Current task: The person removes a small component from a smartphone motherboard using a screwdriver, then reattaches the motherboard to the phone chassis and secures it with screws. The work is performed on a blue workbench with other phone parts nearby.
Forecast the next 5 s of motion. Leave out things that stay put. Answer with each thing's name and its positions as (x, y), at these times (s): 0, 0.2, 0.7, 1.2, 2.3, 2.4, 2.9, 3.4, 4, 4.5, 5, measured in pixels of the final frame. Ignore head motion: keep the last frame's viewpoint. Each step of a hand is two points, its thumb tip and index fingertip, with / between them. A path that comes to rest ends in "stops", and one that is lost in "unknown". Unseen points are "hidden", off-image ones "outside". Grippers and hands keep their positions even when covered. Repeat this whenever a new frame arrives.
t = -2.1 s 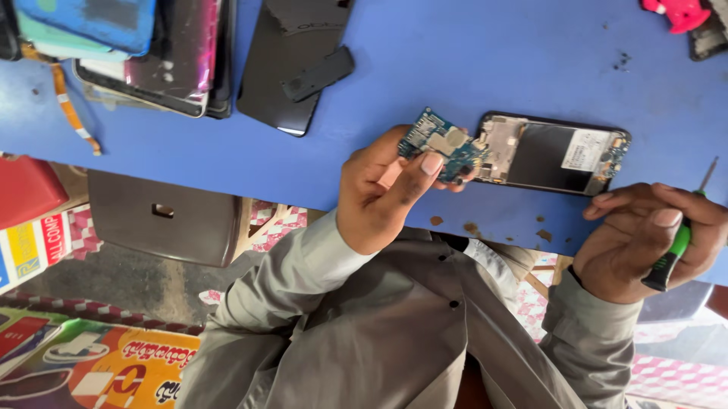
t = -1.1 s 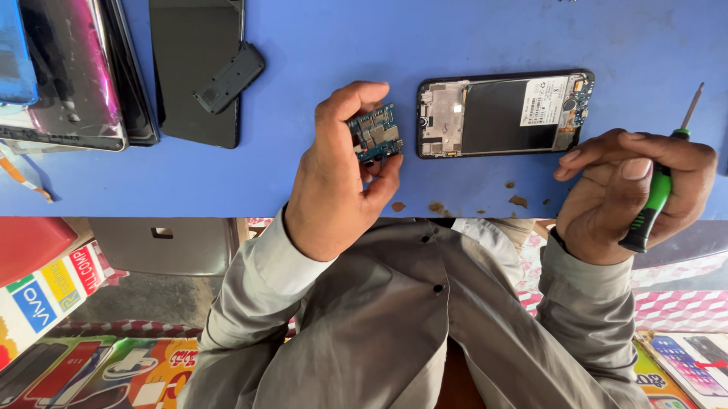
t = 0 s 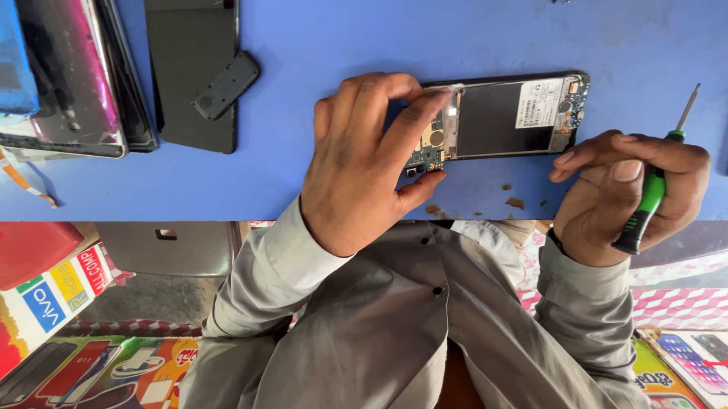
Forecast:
blue phone motherboard: (427, 142) (439, 136) (434, 127) (433, 120) (435, 121) (436, 121) (435, 122) (430, 122) (427, 122) (424, 120) (424, 117)
green and black screwdriver: (655, 185) (654, 186) (632, 172) (630, 173) (615, 165) (616, 164) (624, 170) (623, 174) (631, 184) (590, 219) (484, 170)
open phone chassis: (500, 116) (500, 116) (500, 116) (500, 116) (500, 116) (500, 116) (491, 116) (484, 115) (482, 117) (482, 114) (475, 113)
left hand: (432, 179)/(444, 91) (443, 169)/(458, 86) (440, 165)/(437, 92) (442, 172)/(440, 83) (428, 173)/(417, 112) (434, 173)/(422, 110) (418, 191)/(425, 148) (410, 183)/(421, 150) (408, 177)/(421, 149) (380, 192)/(385, 149) (385, 174)/(387, 139)
right hand: (634, 163)/(625, 147) (634, 160)/(624, 147) (617, 158)/(608, 142) (608, 155)/(616, 136) (572, 137)/(597, 111) (575, 136)/(600, 110) (582, 143)/(606, 112) (592, 148)/(605, 116) (613, 161)/(610, 122) (548, 190)/(555, 160) (431, 161)/(428, 156)

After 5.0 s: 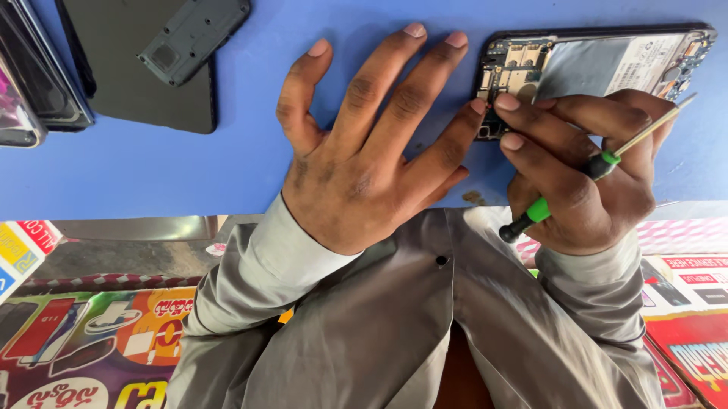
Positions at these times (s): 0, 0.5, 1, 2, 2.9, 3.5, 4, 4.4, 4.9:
blue phone motherboard: (514, 82) (509, 84) (510, 87) (512, 82) (502, 120) (501, 119) (506, 99) (509, 94) (505, 93)
green and black screwdriver: (597, 168) (575, 195) (570, 194) (574, 188) (664, 202) (621, 167) (625, 159) (625, 160) (620, 167)
open phone chassis: (591, 80) (582, 74) (587, 78) (589, 80) (559, 124) (553, 122) (585, 88) (586, 82) (587, 82)
left hand: (442, 160)/(455, 113) (423, 155)/(438, 133) (422, 142)/(440, 134) (429, 161)/(425, 140) (441, 162)/(465, 148) (437, 165)/(454, 145) (443, 143)/(462, 119) (446, 148)/(464, 120) (447, 141)/(460, 115)
right hand: (507, 144)/(516, 142) (509, 151)/(508, 157) (504, 140)/(505, 157) (501, 141)/(505, 159) (610, 132)/(616, 119) (543, 168)/(571, 146) (517, 154)/(548, 134) (507, 146)/(541, 132) (522, 135)/(543, 138)

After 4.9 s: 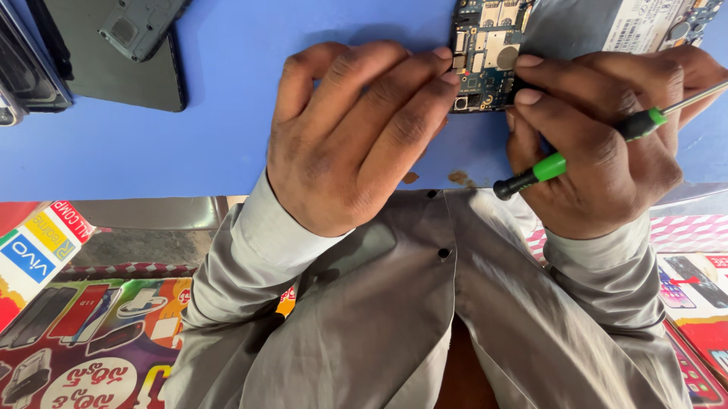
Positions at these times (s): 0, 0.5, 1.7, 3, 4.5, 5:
blue phone motherboard: (489, 53) (494, 52) (509, 43) (508, 59) (518, 91) (572, 99)
green and black screwdriver: (623, 133) (636, 120) (639, 120) (673, 133) (658, 131) (665, 151)
left hand: (425, 109)/(434, 77) (449, 136)/(446, 93) (473, 108)/(502, 79) (460, 72)/(445, 73) (463, 85)/(463, 80) (478, 94)/(482, 76)
right hand: (515, 104)/(536, 105) (519, 111)/(547, 108) (511, 116)/(543, 102) (576, 96)/(620, 84) (520, 145)/(589, 93) (553, 110)/(651, 73)

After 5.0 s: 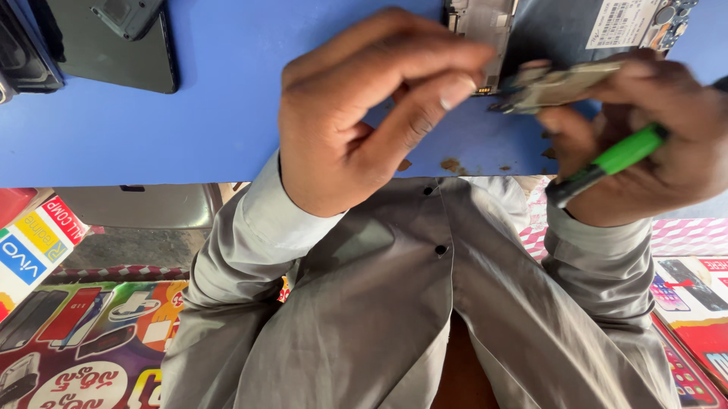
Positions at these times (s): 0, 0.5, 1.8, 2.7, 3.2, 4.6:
blue phone motherboard: (557, 89) (591, 110) (529, 117) (519, 125) (546, 191) (508, 141)
green and black screwdriver: (648, 139) (666, 149) (662, 155) (665, 165) (656, 205) (619, 139)
left hand: (459, 77)/(463, 59) (469, 93)/(458, 67) (482, 169)/(475, 101) (472, 174)/(468, 158) (486, 212)/(491, 195) (454, 185)/(457, 173)
right hand: (539, 100)/(633, 62) (587, 86)/(638, 84) (533, 122)/(584, 120) (551, 151)/(592, 134) (560, 195)/(611, 167) (522, 138)/(582, 102)

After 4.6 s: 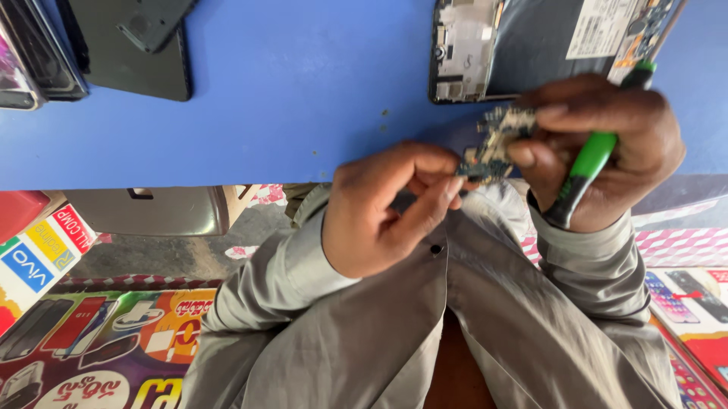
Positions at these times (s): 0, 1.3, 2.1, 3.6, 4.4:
blue phone motherboard: (500, 142) (526, 130) (529, 123) (513, 122) (506, 119)
green and black screwdriver: (603, 139) (623, 121) (627, 117) (613, 118) (605, 129)
left hand: (450, 183)/(452, 171) (413, 136)/(412, 123) (355, 90)/(319, 103) (479, 153)/(475, 140) (453, 159)/(457, 151)
right hand: (514, 140)/(568, 105) (550, 130)/(599, 91) (549, 123)/(599, 97) (535, 119)/(585, 93) (516, 119)/(574, 99)

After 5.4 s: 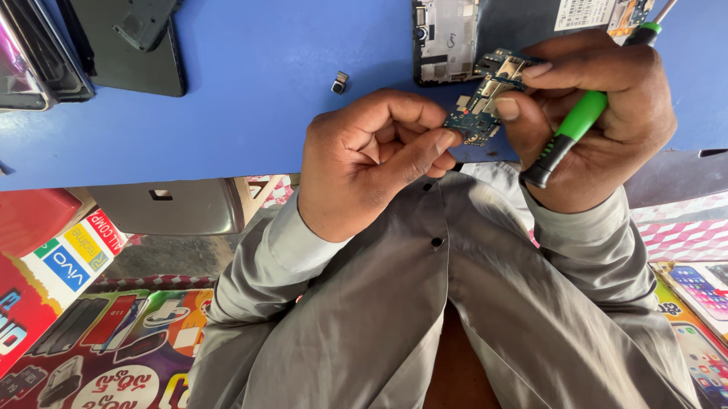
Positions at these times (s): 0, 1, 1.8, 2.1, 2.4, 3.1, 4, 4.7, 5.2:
blue phone motherboard: (489, 97) (529, 186) (515, 189) (518, 189) (524, 191) (527, 188) (523, 185) stops
green and black screwdriver: (594, 102) (671, 109) (647, 103) (647, 104) (648, 102) (648, 100) (655, 105) stops
left hand: (437, 140)/(441, 125) (459, 227)/(469, 195) (460, 224)/(466, 195) (458, 226)/(468, 198) (470, 230)/(477, 204) (487, 221)/(480, 199) (475, 204)/(477, 194) (478, 200)/(467, 181) (474, 199)/(470, 178)
right hand: (503, 100)/(554, 78) (600, 175)/(611, 165) (552, 188)/(587, 166) (553, 188)/(592, 166) (573, 184)/(596, 166) (585, 178)/(596, 165) (557, 181)/(593, 167) (588, 179)/(604, 163) (581, 178)/(598, 163)

